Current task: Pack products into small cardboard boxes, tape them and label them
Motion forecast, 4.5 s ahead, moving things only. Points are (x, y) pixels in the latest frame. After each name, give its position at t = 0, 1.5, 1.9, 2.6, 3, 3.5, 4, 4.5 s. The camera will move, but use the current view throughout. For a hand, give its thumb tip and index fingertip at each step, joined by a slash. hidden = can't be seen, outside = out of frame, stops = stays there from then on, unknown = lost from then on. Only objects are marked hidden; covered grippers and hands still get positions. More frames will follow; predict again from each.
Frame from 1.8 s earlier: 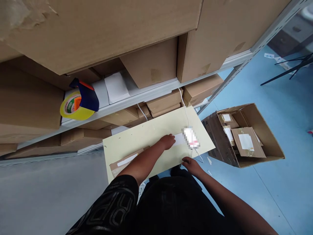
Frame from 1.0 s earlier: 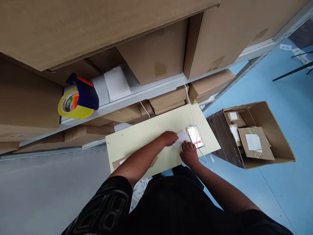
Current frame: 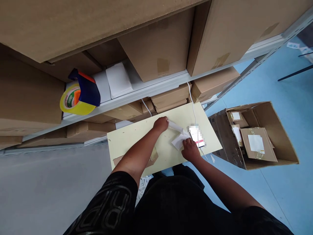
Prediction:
white shipping label with yellow mark: (176, 127) (190, 126) (189, 132) (191, 132) (191, 139) stops
white shipping label: (179, 141) (182, 138) (184, 139) (172, 138) (173, 139) stops
left hand: (169, 122)/(169, 123) (177, 144)/(181, 141) (181, 147)/(185, 140) (182, 142)/(186, 138) (184, 144)/(186, 134) (186, 144)/(186, 132) (186, 149)/(186, 136) (191, 149)/(186, 136)
right hand: (186, 150)/(184, 144) (191, 131)/(193, 133) (192, 136)/(193, 139) (194, 129)/(195, 133) (197, 143)/(197, 145) (196, 146)/(198, 150) (198, 146)/(200, 150) (197, 144)/(199, 147)

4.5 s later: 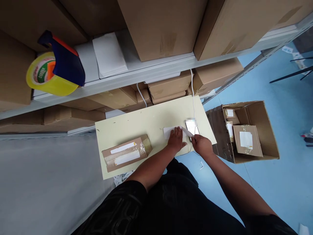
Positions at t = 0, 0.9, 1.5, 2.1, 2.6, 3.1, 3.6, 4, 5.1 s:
white shipping label with yellow mark: (188, 133) (187, 133) (111, 193) outside outside outside outside outside (50, 220)
white shipping label: (169, 133) (176, 133) hidden hidden hidden hidden hidden (174, 136) (174, 136)
left hand: (186, 143)/(182, 129) (175, 138)/(171, 127) (84, 200)/(98, 188) outside unknown
right hand: (193, 138)/(195, 141) (196, 141)/(194, 143) (120, 195)/(124, 167) outside outside outside outside outside (39, 219)/(57, 209)

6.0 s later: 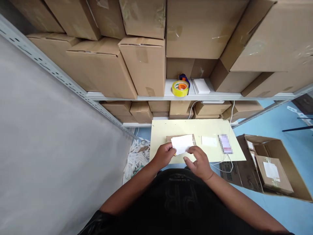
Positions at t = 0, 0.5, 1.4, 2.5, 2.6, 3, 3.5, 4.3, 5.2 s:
small taped brown cardboard box: (181, 142) (181, 142) (180, 144) (219, 123) (229, 126) (258, 144) (274, 152) (261, 143) (261, 143)
white shipping label with yellow mark: (182, 144) (180, 143) (179, 143) (215, 121) (225, 123) (254, 142) (274, 152) (270, 143) (270, 143)
left hand: (176, 150)/(177, 153) (176, 144)/(174, 150) (172, 146)/(174, 140) (240, 133)/(231, 122) (260, 138)/(250, 126) outside/(300, 140) outside outside/(302, 136) (285, 187)/(275, 185)
right hand: (185, 155)/(186, 152) (191, 141)/(192, 146) (192, 142)/(190, 137) (300, 148)/(279, 140) outside/(300, 147) outside outside outside (300, 165)/(287, 166)

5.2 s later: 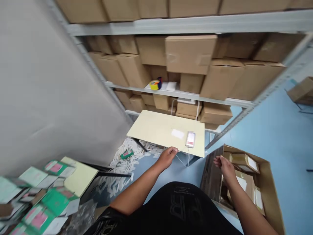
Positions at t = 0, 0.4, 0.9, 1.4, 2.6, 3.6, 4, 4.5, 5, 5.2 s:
green product box: (56, 201) (56, 201) (56, 201) (56, 201) (61, 196) (98, 141) (137, 124) (146, 124) stops
left hand: (177, 148)/(178, 152) (123, 165)/(128, 165) (94, 169)/(100, 168) (57, 201)/(61, 201) (52, 203)/(56, 203) (79, 141)/(89, 140) (121, 120)/(119, 118) (137, 122)/(139, 121) (138, 119)/(140, 113) (139, 115)/(140, 115)
right hand: (220, 155)/(216, 157) (169, 150)/(169, 151) (134, 138)/(136, 140) (95, 157)/(101, 159) (56, 201)/(64, 201) (97, 141)/(103, 138) (139, 123)/(140, 123) (145, 122)/(149, 121) (141, 120)/(148, 114) (141, 123)/(147, 115)

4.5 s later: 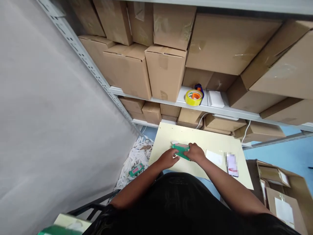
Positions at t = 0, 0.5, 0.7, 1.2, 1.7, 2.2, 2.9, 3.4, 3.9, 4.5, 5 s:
green product box: (181, 151) (180, 146) (180, 148) (179, 147) (177, 145) (175, 144) (175, 144) (178, 151) stops
white cylindrical bottle: hidden hidden hidden hidden (179, 143) (178, 141) (183, 134) (198, 141) (206, 147) (188, 143) (178, 141)
left hand: (178, 158)/(179, 153) (176, 150)/(175, 139) (176, 144)/(175, 142) (178, 148)/(177, 139) (174, 142)/(176, 139) (179, 144)/(175, 143) (183, 136)/(181, 129) (195, 135)/(191, 123) (212, 143)/(201, 131) (195, 144)/(188, 134) (183, 142)/(179, 134)
right hand: (184, 152)/(187, 148) (181, 152)/(184, 139) (180, 154)/(183, 139) (179, 151)/(181, 138) (185, 147)/(185, 136) (180, 150)/(180, 136) (178, 151)/(179, 139) (207, 141)/(194, 144) (218, 153)/(204, 149) (194, 158)/(192, 145) (179, 155)/(185, 144)

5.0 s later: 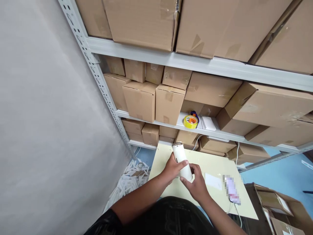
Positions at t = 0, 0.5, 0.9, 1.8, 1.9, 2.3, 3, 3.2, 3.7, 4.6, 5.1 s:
green product box: (178, 174) (178, 174) (178, 166) (180, 168) (181, 169) (181, 172) (183, 172) (183, 173) (182, 172) (175, 158) (175, 157)
white cylindrical bottle: (182, 161) (190, 160) (195, 158) (187, 165) (185, 169) (183, 171) hidden hidden hidden hidden hidden
left hand: (188, 161)/(182, 154) (191, 173)/(189, 157) (179, 165)/(174, 160) (176, 164)/(175, 168) (176, 165)/(175, 168) (177, 166)/(176, 170) (181, 171)/(181, 161) (180, 177)/(183, 170) (180, 177)/(181, 174) (173, 164)/(175, 149) (169, 167)/(167, 151)
right hand: (184, 176)/(189, 165) (184, 164)/(191, 150) (197, 157)/(205, 148) (183, 169)/(187, 158) (182, 173)/(185, 161) (185, 175)/(186, 164) (188, 173)/(188, 171) (190, 176)/(187, 169) (187, 175)/(186, 169) (191, 135)/(193, 135) (193, 120)/(198, 124)

